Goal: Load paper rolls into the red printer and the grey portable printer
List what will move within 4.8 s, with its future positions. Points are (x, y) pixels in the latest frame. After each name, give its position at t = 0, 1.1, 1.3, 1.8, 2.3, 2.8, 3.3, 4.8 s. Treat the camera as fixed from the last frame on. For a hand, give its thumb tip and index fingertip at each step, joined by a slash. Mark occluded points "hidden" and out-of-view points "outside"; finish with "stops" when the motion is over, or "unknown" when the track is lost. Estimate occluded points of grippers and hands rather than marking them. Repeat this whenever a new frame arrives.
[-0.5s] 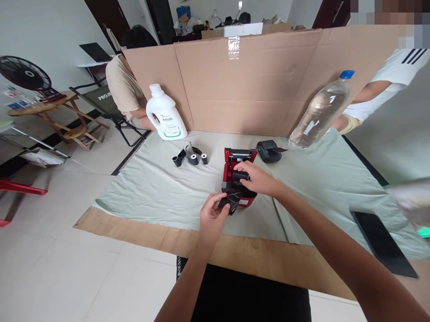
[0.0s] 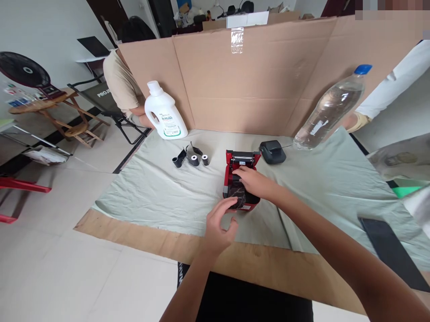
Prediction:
red printer with black lid: (241, 182) (241, 180) (242, 182) (242, 181) (242, 183) (241, 182) (241, 183) (242, 145)
black paper roll with glossy tail: (237, 180) (240, 187) (240, 189) hidden hidden hidden hidden hidden
left hand: (235, 216)/(240, 201) (239, 215)/(247, 212) (238, 214)/(246, 212) (238, 214)/(245, 210) (227, 187)/(223, 179) (227, 186)/(225, 180) (227, 185)/(226, 179) (232, 150)/(232, 147)
right hand: (245, 179)/(231, 176) (255, 161)/(256, 154) (261, 167)/(258, 170) (257, 183)/(257, 172) (257, 183)/(256, 172) (256, 182)/(256, 171) (256, 183)/(256, 173) (249, 158)/(252, 149)

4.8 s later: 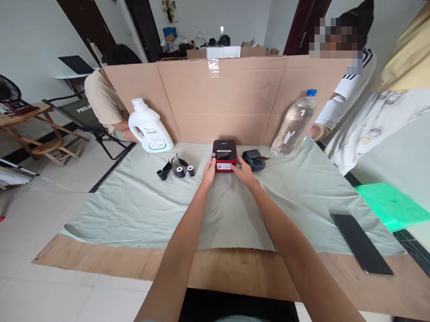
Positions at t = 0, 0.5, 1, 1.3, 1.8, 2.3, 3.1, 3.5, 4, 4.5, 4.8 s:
grey portable printer: (254, 160) (252, 159) (238, 194) (231, 202) (231, 202) (231, 201) (231, 202) (231, 202) (231, 203) (230, 202) (231, 198)
left hand: (216, 160)/(216, 158) (219, 183)/(215, 171) (225, 192)/(229, 186) (217, 201)/(222, 193) (214, 210)/(222, 197) (213, 209)/(222, 196) (213, 212)/(224, 196) (212, 211)/(224, 196) (213, 207)/(222, 195) (217, 199)/(217, 183) (221, 192)/(220, 179)
right hand: (232, 167)/(234, 159) (248, 167)/(260, 161) (229, 202)/(249, 194) (221, 212)/(242, 201) (223, 213)/(241, 201) (223, 213)/(240, 200) (222, 214)/(237, 203) stops

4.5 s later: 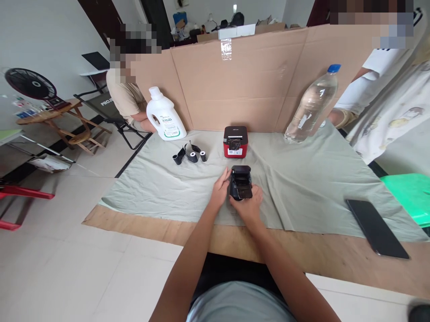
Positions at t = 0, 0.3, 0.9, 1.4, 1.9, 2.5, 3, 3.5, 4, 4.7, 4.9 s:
narrow black paper roll: (242, 184) (242, 184) (244, 179) (240, 172) (178, 166) stops
black paper roll with white core: (193, 157) (193, 157) (193, 157) (193, 157) (193, 157) (194, 157) (214, 164) (226, 181) (229, 186) (234, 174) (234, 173)
left hand: (228, 180)/(228, 166) (232, 173)/(231, 162) (241, 180)/(241, 179) (237, 174)/(237, 170) (178, 169)/(176, 164) (209, 157)/(205, 155) (212, 163)/(217, 163) (227, 186)/(226, 175) (226, 186)/(234, 184) (239, 179)/(230, 165) (238, 179)/(229, 166)
right hand: (233, 194)/(248, 186) (233, 194)/(248, 185) (232, 195)/(249, 185) (233, 194)/(248, 185) (233, 194)/(249, 184) (232, 193)/(249, 183) (232, 193)/(249, 182) (236, 192)/(249, 180) (240, 194)/(239, 183) (246, 192)/(247, 182) (246, 191)/(247, 182)

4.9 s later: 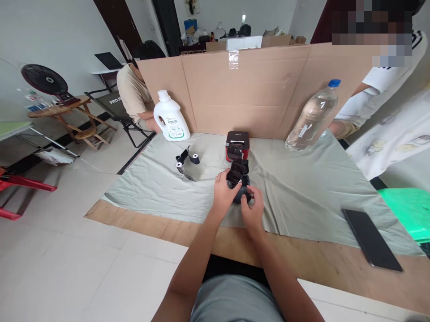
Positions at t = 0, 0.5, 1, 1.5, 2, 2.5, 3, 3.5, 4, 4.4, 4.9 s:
grey portable printer: (243, 188) (241, 189) (242, 186) (242, 186) (242, 186) (240, 184) (240, 186) (240, 192) (240, 192) (240, 193) (254, 171)
black paper roll with white core: (234, 177) (240, 177) (241, 185) (242, 184) (244, 185) (240, 189) (240, 190) hidden hidden hidden hidden
left hand: (238, 183)/(230, 169) (241, 184)/(241, 167) (231, 186)/(251, 182) (239, 178)/(255, 184) (236, 191)/(239, 183) (237, 202)/(227, 191) (237, 208)/(230, 193) (236, 210)/(231, 195) (236, 209)/(231, 195) (238, 210)/(232, 195) (243, 222)/(242, 205)
right hand: (245, 195)/(246, 187) (250, 194)/(253, 186) (245, 193)/(247, 181) (258, 187)/(262, 182) (260, 185)/(262, 180) (248, 178)/(252, 170) (246, 173)/(252, 161) (245, 181)/(242, 176) (241, 184)/(239, 176) (238, 183)/(244, 173) (248, 173)/(261, 164)

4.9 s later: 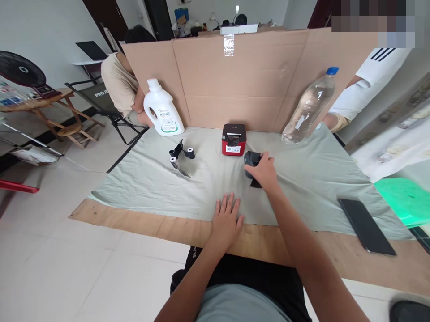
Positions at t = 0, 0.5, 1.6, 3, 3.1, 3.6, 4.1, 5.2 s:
red printer with black lid: (234, 140) (234, 140) (234, 144) (238, 177) (238, 177) (238, 175) stops
grey portable printer: (253, 164) (264, 148) stops
black paper roll with glossy tail: hidden hidden hidden hidden hidden (237, 170) (234, 172) (234, 178)
left hand: (241, 216)/(240, 199) (242, 218)/(240, 200) (231, 139)/(230, 138) (220, 183)/(226, 182) (220, 185)/(226, 184) (223, 191)/(228, 185) stops
right hand: (246, 166)/(259, 157) (258, 148)/(270, 142) (234, 150)/(240, 136) (238, 193)/(254, 169) (239, 193)/(255, 169) (257, 152)/(251, 144) (246, 169)/(237, 170) (235, 176)/(235, 176)

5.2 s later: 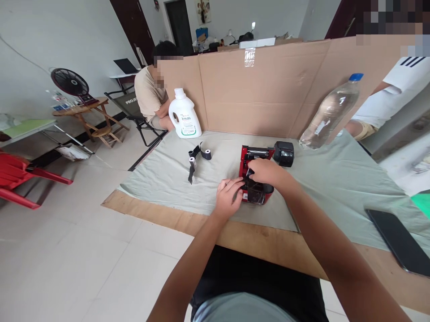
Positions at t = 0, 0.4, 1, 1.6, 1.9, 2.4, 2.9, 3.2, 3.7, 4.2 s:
black paper roll with glossy tail: (251, 179) (237, 154) (213, 160) (210, 168) stops
black paper roll with matte tail: (207, 154) (207, 154) (207, 154) (206, 152) (205, 150) (235, 167) (254, 177) (254, 176) (255, 184) hidden
left hand: (240, 190)/(246, 184) (221, 183)/(224, 178) (206, 177)/(207, 181) (200, 178)/(202, 185) (201, 178)/(203, 184) (208, 174)/(217, 177) (249, 199)/(249, 188) (248, 195)/(249, 189) (249, 200)/(252, 199) (239, 181)/(237, 180)
right hand: (253, 176)/(252, 177) (238, 154)/(236, 151) (213, 163)/(211, 162) (205, 150)/(207, 150) (203, 150)/(203, 150) (232, 162)/(229, 159) (257, 174)/(251, 172) (252, 174)/(251, 176) (271, 152)/(268, 156) (267, 174)/(268, 164)

